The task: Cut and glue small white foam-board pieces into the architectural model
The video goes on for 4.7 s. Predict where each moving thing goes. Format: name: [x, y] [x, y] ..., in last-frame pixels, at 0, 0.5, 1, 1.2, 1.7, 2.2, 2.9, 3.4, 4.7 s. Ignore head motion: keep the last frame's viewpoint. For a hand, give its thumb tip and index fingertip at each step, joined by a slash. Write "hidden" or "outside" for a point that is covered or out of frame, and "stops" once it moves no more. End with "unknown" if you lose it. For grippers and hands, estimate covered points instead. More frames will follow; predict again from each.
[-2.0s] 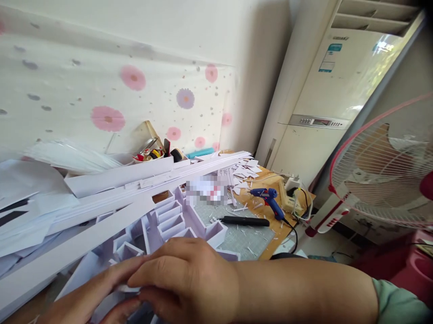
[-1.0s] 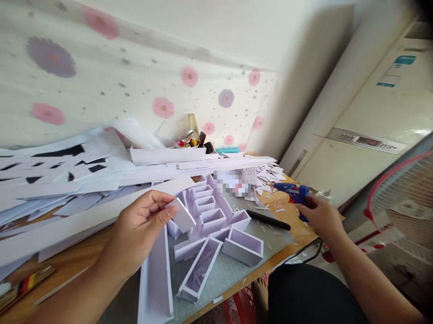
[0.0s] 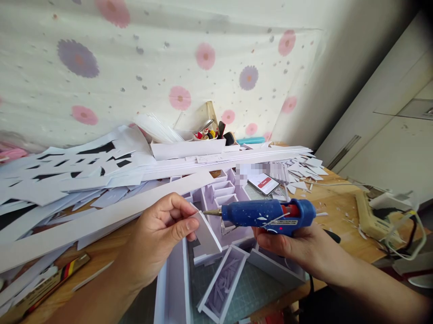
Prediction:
blue hot glue gun: [274, 216] [276, 221] [283, 228] [286, 231] [297, 241] [300, 237] [295, 236] [292, 246] [344, 205]
small white foam-board piece: [207, 233] [207, 238] [204, 235] [203, 232] [198, 223] [196, 212] [195, 212] [194, 211] [198, 220]
left hand: [198, 219]/[192, 215] [201, 222]/[193, 219] [198, 220]/[189, 216] [197, 216]/[188, 213] [193, 213]/[181, 208] [192, 211]/[180, 203] [191, 209]/[180, 200] [190, 210]/[177, 198] [189, 210]/[186, 203]
right hand: [257, 240]/[257, 242] [260, 251]/[262, 257] [266, 258]/[268, 264] [272, 264]/[275, 270] [279, 267]/[269, 256] [275, 252]/[290, 265] [271, 248]/[285, 261] [271, 255]/[288, 272] [342, 197]/[349, 194]

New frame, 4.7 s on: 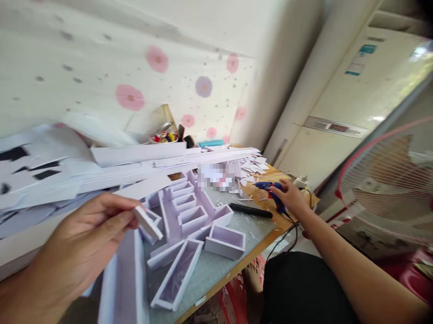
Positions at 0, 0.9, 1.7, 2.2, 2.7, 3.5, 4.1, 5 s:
small white foam-board piece: [148, 223] [143, 245] [147, 248] hidden hidden hidden hidden hidden
left hand: [138, 215]/[134, 209] [137, 226]/[130, 215] [135, 203]/[135, 207] [130, 203]/[133, 207] [133, 202]/[133, 207] [133, 202]/[136, 206] [134, 209]/[137, 212] [149, 238]/[147, 256]
right hand: [272, 185]/[276, 182] [141, 226]/[135, 233] [152, 232]/[155, 251] [148, 247]/[159, 255] [149, 249]/[157, 258] [148, 254]/[159, 260] [151, 239]/[145, 256] [158, 264]/[162, 258]

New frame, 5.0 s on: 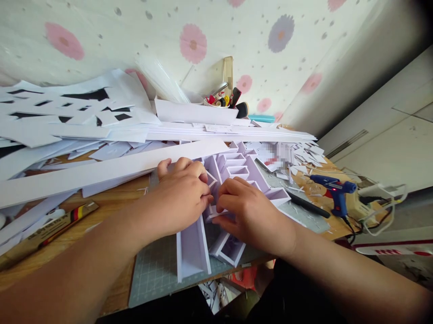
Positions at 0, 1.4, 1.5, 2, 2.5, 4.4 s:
long white foam-board strip: [105, 170] [105, 170] [105, 170] [105, 170] [105, 170] [60, 177]
left hand: [208, 193]/[204, 208] [209, 194]/[208, 210] [208, 195]/[208, 211] [204, 196]/[208, 210] [204, 195]/[208, 210] [188, 159]/[193, 161]
right hand: [214, 218]/[218, 214] [214, 213]/[221, 219] [214, 213]/[220, 220] [214, 210]/[210, 216] [212, 210]/[209, 218] [292, 207]/[281, 213]

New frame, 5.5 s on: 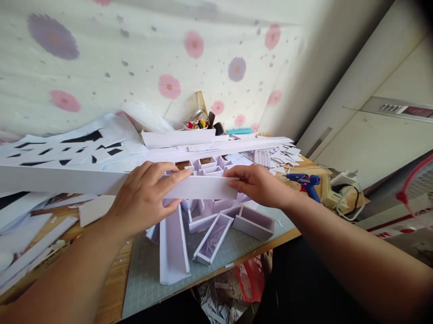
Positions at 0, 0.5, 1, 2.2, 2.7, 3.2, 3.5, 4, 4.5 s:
long white foam-board strip: [105, 183] [178, 195] [167, 197] [66, 229] [71, 229] [75, 229] [77, 228] [77, 228] [81, 229]
black utility knife: [275, 198] [275, 198] [275, 198] [275, 198] [275, 198] [292, 189] [325, 210] [281, 192] [224, 196]
right hand: [230, 182]/[222, 182] [223, 187]/[222, 189] [211, 186]/[207, 191] [203, 194]/[194, 192] [277, 195]/[272, 189] [289, 187]/[281, 167] [298, 194]/[287, 169] [247, 201]/[251, 197] [198, 206]/[204, 203]

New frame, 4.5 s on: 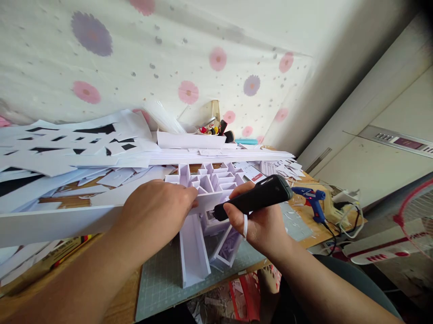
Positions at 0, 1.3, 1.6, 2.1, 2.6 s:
long white foam-board strip: [98, 220] [91, 213] [96, 210] [96, 205] [87, 200]
black utility knife: [252, 199] [309, 152] [262, 186] [260, 178] [266, 175]
left hand: [188, 202]/[183, 209] [194, 194]/[193, 195] [199, 189]/[198, 184] [207, 207]/[210, 172] [201, 193]/[200, 163]
right hand: [228, 205]/[234, 204] [252, 150]/[259, 129] [237, 173]/[238, 160] [234, 168]/[237, 160] [248, 156]/[250, 154]

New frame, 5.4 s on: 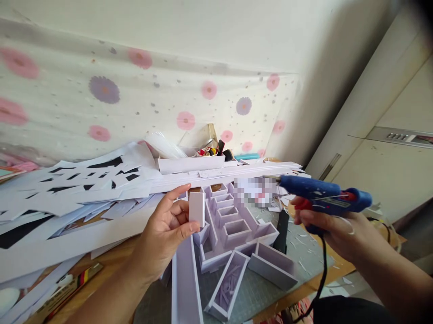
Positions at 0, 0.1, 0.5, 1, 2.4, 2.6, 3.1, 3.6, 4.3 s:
blue hot glue gun: [325, 195] [293, 202] [267, 211] [266, 213] [151, 179] [145, 186] [153, 188] [162, 188] [228, 209]
small white foam-board piece: [196, 209] [198, 213] [202, 226] [204, 230] hidden hidden hidden hidden hidden
left hand: [198, 219]/[189, 190] [200, 219]/[192, 195] [198, 219]/[193, 211] [202, 222]/[195, 214] [193, 197]/[195, 207] [183, 193]/[189, 193] [186, 197]/[191, 197] [196, 204]/[203, 204] [276, 254]/[264, 262]
right hand: [305, 208]/[303, 201] [272, 224]/[270, 217] [255, 229]/[251, 231] [252, 233]/[250, 232] unknown

